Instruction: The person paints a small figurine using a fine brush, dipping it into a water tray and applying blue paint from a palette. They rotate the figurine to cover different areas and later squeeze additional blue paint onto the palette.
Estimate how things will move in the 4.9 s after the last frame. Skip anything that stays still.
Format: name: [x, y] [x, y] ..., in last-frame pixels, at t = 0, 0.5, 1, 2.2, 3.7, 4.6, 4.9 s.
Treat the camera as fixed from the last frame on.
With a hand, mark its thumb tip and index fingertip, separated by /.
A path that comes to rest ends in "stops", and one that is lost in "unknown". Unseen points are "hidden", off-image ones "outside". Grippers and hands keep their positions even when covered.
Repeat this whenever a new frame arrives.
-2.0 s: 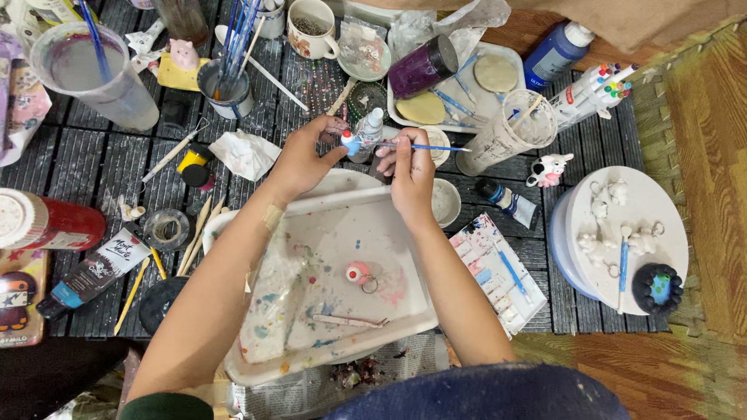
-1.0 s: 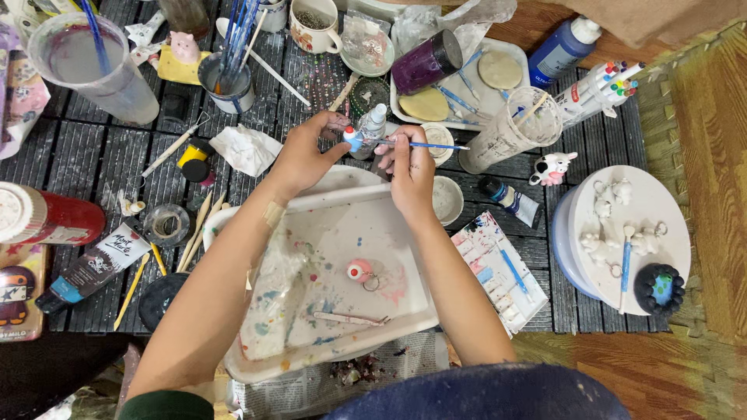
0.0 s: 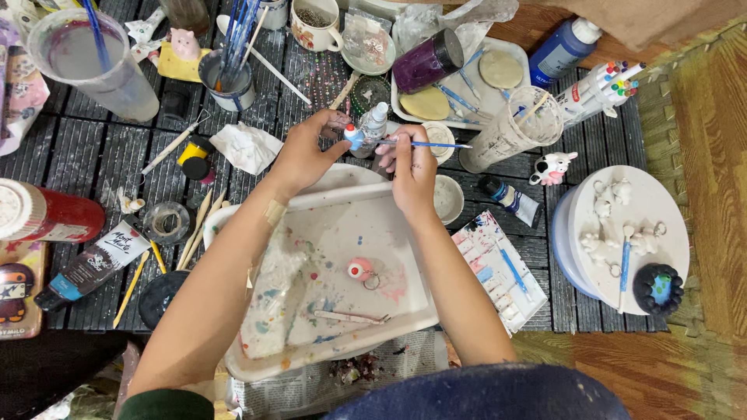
fine blue-handled paintbrush: [420, 144] [429, 144] [450, 148] [438, 148] [427, 157] stops
left hand: [349, 144]/[346, 123] [346, 155]/[346, 123] [271, 180]/[270, 144] [354, 163]/[336, 115] [353, 154]/[345, 114] stops
right hand: [404, 135]/[394, 140] [417, 133]/[407, 137] [437, 138]/[431, 139] [422, 141]/[419, 141] [414, 150]/[408, 149] stops

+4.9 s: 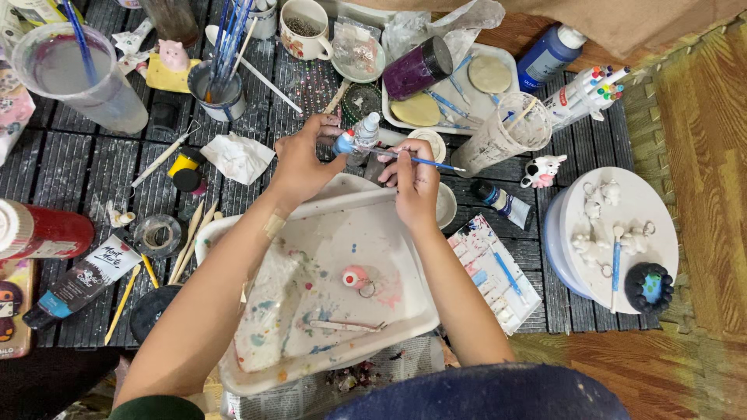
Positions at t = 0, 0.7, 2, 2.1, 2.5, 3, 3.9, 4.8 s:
left hand: [345, 158]/[335, 121] [343, 157]/[334, 121] [337, 157]/[331, 122] [342, 153]/[335, 118] [349, 161]/[330, 127] [350, 162]/[332, 121] [338, 150]/[330, 123] [335, 139]/[328, 118]

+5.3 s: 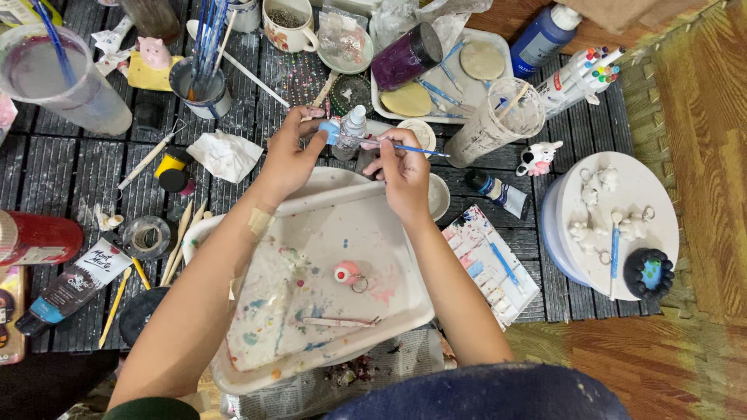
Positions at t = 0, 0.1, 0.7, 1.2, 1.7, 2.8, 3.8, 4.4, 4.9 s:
small blue figurine with red and white top: [329, 131] [329, 130] [330, 132] [329, 132] [325, 131] [330, 140] [330, 140] [332, 144] [334, 145]
fine blue-handled paintbrush: [400, 147] [400, 146] [403, 146] [404, 147] [413, 147] [413, 147] [445, 212] [444, 186] [416, 168]
left hand: [324, 132]/[317, 111] [323, 134]/[316, 112] [323, 134]/[316, 114] [324, 134]/[317, 113] [320, 135]/[322, 118] [332, 169]/[312, 111] [180, 312]/[173, 302] [336, 165]/[318, 130] [338, 163]/[334, 133]
right hand: [385, 142]/[382, 142] [386, 142]/[384, 140] [390, 141]/[386, 140] [391, 142]/[389, 141] [400, 139]/[397, 139] [406, 139]/[401, 137] [435, 209]/[432, 209] [437, 178]/[429, 176] [402, 161]/[401, 156]

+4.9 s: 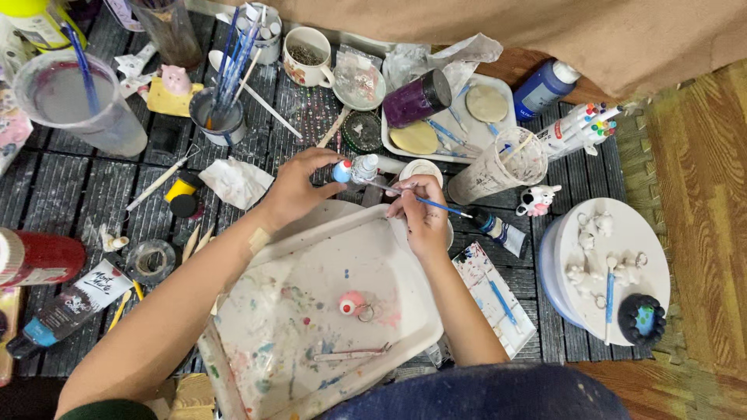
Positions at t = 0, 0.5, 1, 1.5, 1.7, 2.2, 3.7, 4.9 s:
fine blue-handled paintbrush: [420, 199] [405, 204] [403, 206] [402, 205] [401, 205] [402, 205] [422, 197] [467, 236]
right hand: [407, 192]/[406, 186] [390, 200]/[391, 194] [390, 205]/[393, 197] [389, 203]/[391, 197] [390, 204]/[391, 198] [389, 204]/[390, 197] [411, 197]/[413, 193] [450, 234]/[455, 228]

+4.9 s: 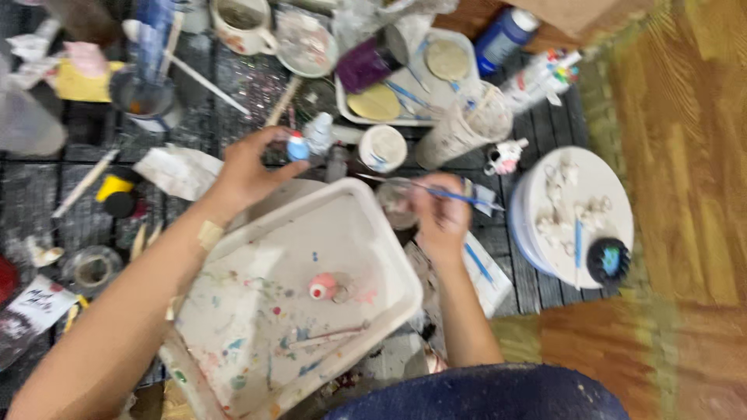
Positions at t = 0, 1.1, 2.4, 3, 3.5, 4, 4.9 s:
fine blue-handled paintbrush: [434, 191] [495, 269] [373, 158] [364, 157] stops
left hand: [304, 164]/[291, 134] [296, 150]/[284, 129] [288, 152]/[284, 130] stops
right hand: [417, 191]/[421, 185] [484, 263]/[489, 266] [351, 157]/[357, 149] [340, 155]/[346, 149] stops

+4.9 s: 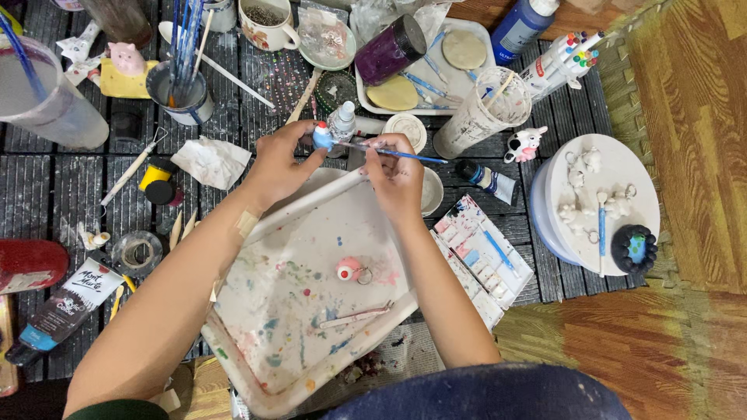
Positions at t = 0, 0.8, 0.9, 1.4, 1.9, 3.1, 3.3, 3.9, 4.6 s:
fine blue-handled paintbrush: [390, 153] [406, 147] [409, 152] [401, 262] [413, 330] [487, 152] [488, 152] [488, 387] [478, 365]
small blue paint tube with black cap: [486, 180] [486, 180] [486, 180] [486, 180] [486, 180] [486, 180] [475, 184] [460, 380] [417, 407]
left hand: [323, 153]/[319, 130] [329, 183]/[308, 121] [322, 183]/[298, 115] [83, 326]/[70, 299] [136, 345]/[92, 327] [330, 339]/[339, 316] [345, 339]/[358, 322] [436, 380]/[441, 343] [416, 375]/[416, 393]
right hand: [367, 152]/[373, 147] [397, 139]/[397, 138] [405, 147]/[402, 142] [384, 259]/[365, 254] [387, 327]/[374, 320] [467, 179]/[479, 161] [472, 174]/[480, 158] [459, 358]/[490, 358] [438, 380]/[466, 368]

